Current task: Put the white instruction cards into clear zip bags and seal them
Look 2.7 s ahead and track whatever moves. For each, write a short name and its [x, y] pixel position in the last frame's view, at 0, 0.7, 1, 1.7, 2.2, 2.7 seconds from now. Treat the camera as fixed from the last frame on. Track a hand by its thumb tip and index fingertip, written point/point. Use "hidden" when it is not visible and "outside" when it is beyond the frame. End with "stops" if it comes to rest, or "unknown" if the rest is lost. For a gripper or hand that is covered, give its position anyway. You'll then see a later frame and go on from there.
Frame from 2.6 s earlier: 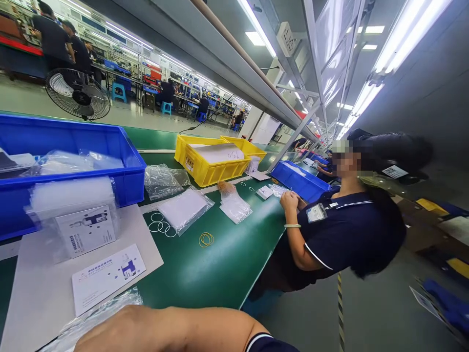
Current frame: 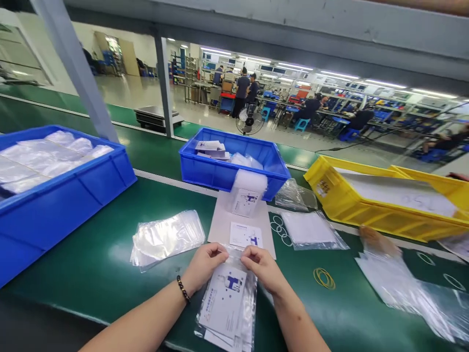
clear zip bag: [169, 237] [169, 237] [173, 235] [230, 293] [229, 292] [233, 294]
left hand: [230, 255]/[226, 260] [222, 255]/[223, 254] [185, 234]/[178, 241] [237, 259]/[228, 269] [232, 252]/[224, 267] [234, 256]/[222, 268]
right hand: [240, 258]/[246, 264] [237, 261]/[237, 266] [248, 249]/[245, 250] [240, 257]/[230, 249] [235, 261]/[231, 269] [237, 257]/[235, 269]

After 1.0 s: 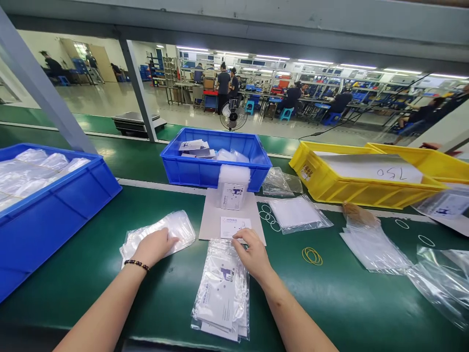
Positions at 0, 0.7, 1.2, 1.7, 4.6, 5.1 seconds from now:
white instruction card: [235, 228] [235, 228] [235, 228] [235, 228] [244, 247] [241, 273]
clear zip bag: [161, 238] [216, 283] [216, 282] [219, 283] hidden [240, 263]
left hand: [174, 234]/[168, 242] [224, 250]/[218, 261] [220, 245]/[214, 260] [221, 248]/[211, 261] unknown
right hand: [236, 239]/[233, 240] [227, 248]/[218, 242] [223, 252]/[220, 261] [225, 248]/[224, 260] [246, 238]/[246, 235] [230, 258]/[226, 245]

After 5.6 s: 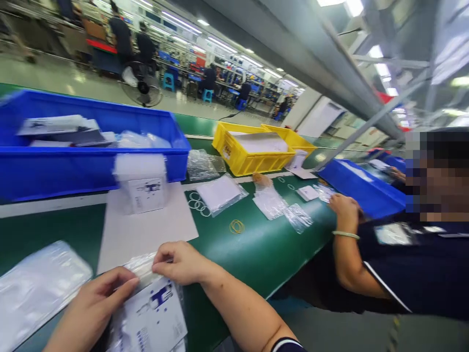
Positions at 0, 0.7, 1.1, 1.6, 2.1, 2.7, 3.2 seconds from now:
white instruction card: [154, 318] outside outside hidden hidden hidden hidden
clear zip bag: [148, 308] [126, 351] outside hidden hidden hidden hidden
stack of bagged instruction cards: [152, 330] [152, 330] [152, 317] outside [148, 328] [140, 288] [153, 273]
right hand: [152, 270]/[154, 272] [146, 275]/[148, 285] [149, 279]/[146, 270] outside/[136, 323] outside/[148, 326] [151, 298]/[166, 242] [151, 288]/[146, 279]

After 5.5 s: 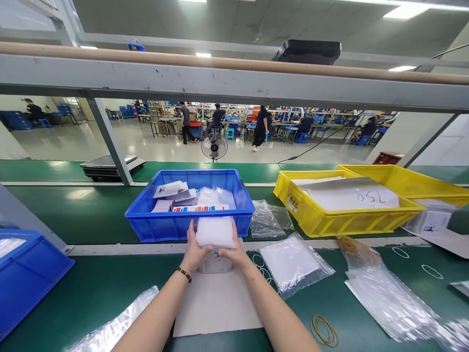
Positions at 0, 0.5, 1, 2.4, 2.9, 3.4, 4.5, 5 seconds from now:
yellow rubber band: hidden hidden hidden hidden hidden hidden [323, 325] [238, 343]
left hand: [212, 245]/[193, 220] [219, 250]/[218, 241] [202, 245]/[186, 234] [235, 335]/[231, 299] [240, 332]/[235, 305] [238, 329]/[236, 310] [237, 333]/[239, 321] outside/[242, 337]
right hand: [218, 251]/[227, 220] [216, 257]/[221, 232] [217, 255]/[233, 225] [352, 272]/[354, 267] unknown

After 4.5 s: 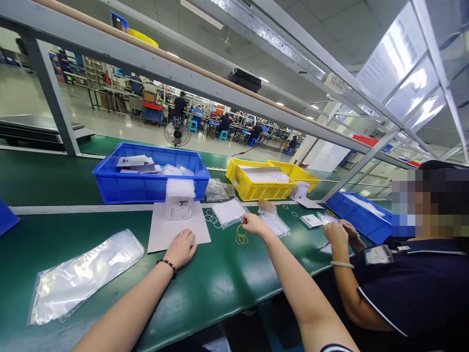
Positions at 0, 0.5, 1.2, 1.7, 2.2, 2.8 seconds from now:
yellow rubber band: [241, 230] [197, 235] [187, 251] [196, 254] [166, 239] [160, 225]
yellow rubber band: hidden hidden [238, 239] [224, 227] [169, 237] [164, 225]
left hand: [195, 242]/[196, 238] [200, 239]/[199, 234] [189, 242]/[184, 251] [196, 250]/[197, 250] [173, 240]/[170, 242] [161, 222]/[156, 228]
right hand: [239, 224]/[239, 223] [204, 234]/[200, 232] [233, 242]/[233, 242] [227, 231]/[227, 234] [163, 240]/[165, 236] [156, 227]/[159, 221]

